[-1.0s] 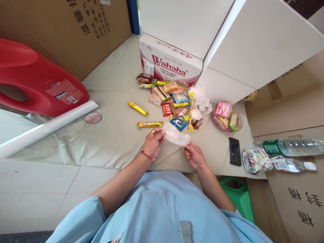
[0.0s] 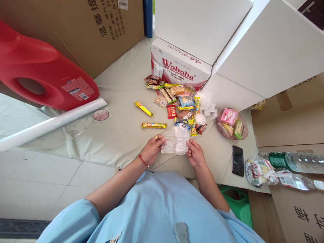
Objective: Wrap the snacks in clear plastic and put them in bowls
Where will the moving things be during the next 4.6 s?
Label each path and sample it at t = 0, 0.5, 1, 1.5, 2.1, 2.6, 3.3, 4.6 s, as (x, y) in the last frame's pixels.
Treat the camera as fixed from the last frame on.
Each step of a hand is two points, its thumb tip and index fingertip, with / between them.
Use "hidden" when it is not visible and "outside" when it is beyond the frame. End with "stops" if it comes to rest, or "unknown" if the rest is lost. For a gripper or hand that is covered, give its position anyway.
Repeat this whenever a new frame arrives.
clear plastic wrap sheet: (175, 140) (180, 146) (161, 141) (150, 139) (161, 140) (169, 143) (163, 149) (169, 152)
left hand: (167, 139)/(164, 141) (171, 136)/(168, 141) (151, 132)/(150, 139) (142, 132)/(142, 138) (148, 133)/(148, 139) (143, 132)/(142, 138) (149, 144)/(147, 143) (150, 144)/(147, 146)
right hand: (185, 142)/(187, 144) (193, 144)/(193, 145) (172, 148)/(171, 155) (165, 146)/(167, 150) (175, 142)/(175, 145) (192, 143)/(192, 145) (174, 142)/(172, 139) (192, 155)/(189, 156)

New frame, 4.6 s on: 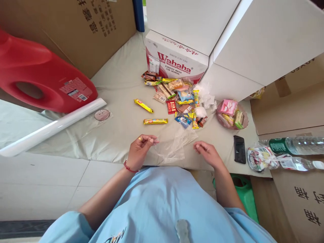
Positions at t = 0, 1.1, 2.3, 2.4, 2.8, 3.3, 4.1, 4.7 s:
clear plastic wrap sheet: (173, 144) (177, 146) (173, 153) stops
green-edged cracker packet: (167, 91) (167, 91) (167, 91) (165, 89) (175, 106) (177, 143) stops
left hand: (154, 139)/(151, 141) (157, 129)/(157, 134) (167, 145)/(168, 135) (167, 145)/(168, 134) (167, 146)/(168, 134) (162, 140)/(166, 131) stops
right hand: (195, 146)/(192, 147) (199, 140)/(200, 143) (172, 102)/(173, 100) (165, 95)/(170, 91) (175, 114)/(178, 105) (182, 143)/(179, 136) (181, 111)/(178, 108) (167, 98)/(167, 97)

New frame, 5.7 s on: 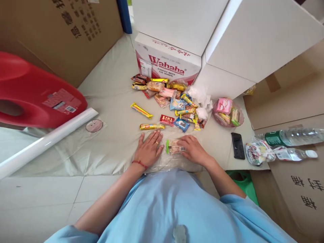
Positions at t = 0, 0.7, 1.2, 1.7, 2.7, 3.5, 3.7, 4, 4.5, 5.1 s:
clear plastic wrap sheet: (173, 159) (173, 159) (175, 155) (175, 144) (176, 144) (176, 145) (176, 146) (182, 146) (184, 145) (171, 143)
green-edged cracker packet: (175, 148) (175, 148) (175, 148) (175, 148) (180, 146) (173, 146) (173, 146) (175, 145) (177, 145) (170, 144)
small tan biscuit packet: (177, 146) (175, 147) (177, 146) (177, 146) (181, 145) (174, 143) (173, 143) (175, 144) (177, 143) (171, 142)
left hand: (162, 146)/(164, 135) (162, 145)/(163, 135) (151, 175)/(157, 167) (153, 134)/(153, 133) (177, 151)/(182, 145) (154, 137)/(158, 135) (157, 131)/(155, 131) (167, 145)/(166, 145) (179, 157)/(184, 145) (176, 162)/(181, 153)
right hand: (181, 153)/(177, 143) (178, 151)/(174, 141) (194, 172)/(192, 167) (194, 140)/(193, 143) (177, 127)/(175, 121) (176, 151)/(170, 149) (173, 153)/(170, 152) (176, 156)/(168, 153) (197, 146)/(197, 139) (174, 138)/(172, 139)

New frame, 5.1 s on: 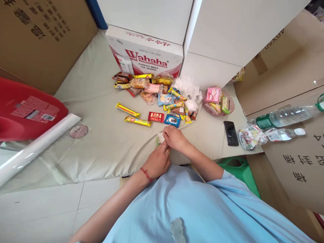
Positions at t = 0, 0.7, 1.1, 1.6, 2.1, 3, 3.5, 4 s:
clear plastic wrap sheet: (162, 139) (169, 138) (173, 143) (179, 147) (196, 131) (222, 106) stops
green-edged cracker packet: (161, 140) (169, 140) (173, 144) (180, 147) (197, 130) (222, 106) stops
small tan biscuit packet: (162, 138) (168, 137) (173, 140) hidden hidden hidden hidden hidden
clear plastic wrap sheet: (191, 105) (191, 105) (191, 105) (191, 105) (191, 105) (191, 105) (176, 133) (162, 138)
left hand: (169, 156)/(174, 148) (149, 155)/(154, 153) (167, 153)/(165, 138) (180, 151)/(177, 137) (157, 150)/(157, 143) (157, 151)/(162, 148) (172, 139)/(170, 137) (164, 136)/(162, 136)
right hand: (164, 134)/(163, 135) (172, 141)/(167, 138) (179, 144)/(173, 146) (186, 146)/(183, 140) unknown

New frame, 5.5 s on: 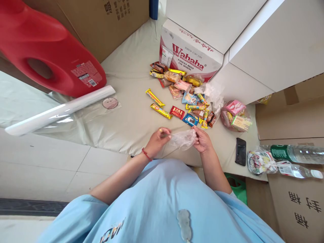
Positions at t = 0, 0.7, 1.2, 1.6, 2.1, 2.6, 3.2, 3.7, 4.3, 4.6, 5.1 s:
clear plastic wrap sheet: (182, 140) (195, 135) (181, 127) (182, 128) (170, 130) (173, 131) (184, 138) (188, 140) (184, 141) (178, 141) (188, 146)
left hand: (172, 135)/(168, 136) (185, 132)/(182, 133) (175, 126)/(171, 126) (175, 132)/(172, 133) (151, 124)/(149, 120) (160, 130)/(160, 122) (173, 128)/(167, 122) (160, 133)/(154, 128) (163, 132)/(160, 131) (148, 144)/(145, 146) (172, 134)/(166, 124)
right hand: (193, 126)/(193, 131) (213, 128)/(205, 130) (204, 135)/(201, 134) (185, 133)/(186, 133) (192, 137)/(192, 138) (181, 133)/(179, 125) (185, 131)/(186, 129) (192, 130)/(191, 132) (198, 130)/(196, 129) (197, 128)/(196, 129) (208, 135)/(206, 136)

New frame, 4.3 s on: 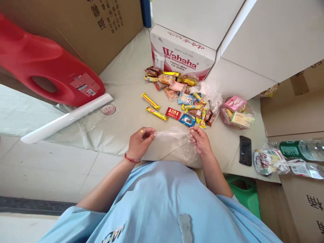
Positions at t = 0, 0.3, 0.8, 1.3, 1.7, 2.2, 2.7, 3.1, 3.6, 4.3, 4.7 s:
clear plastic wrap sheet: (176, 142) (171, 142) (179, 146) (185, 142) (177, 139) (174, 140) (180, 139) (173, 144) stops
light blue snack packet: (186, 99) (186, 99) (186, 99) (186, 99) (186, 99) (186, 99) (186, 99) (183, 98) (180, 129) (172, 138) (176, 139)
left hand: (156, 134)/(154, 133) (142, 147)/(140, 148) (166, 135)/(162, 126) (165, 114)/(164, 117) (154, 122)/(151, 121) (153, 126)/(155, 124) (164, 145)/(167, 134) (163, 144)/(166, 135) (164, 144)/(167, 134) (162, 144)/(163, 132) (145, 160)/(150, 153)
right hand: (191, 130)/(191, 129) (192, 128)/(192, 128) (201, 134)/(201, 136) (210, 139)/(211, 139) (204, 136)/(204, 138) (200, 136)/(199, 138) (206, 124)/(205, 125) (185, 104)/(186, 96) (179, 134)/(179, 125) (173, 144)/(172, 132) (189, 169)/(186, 161)

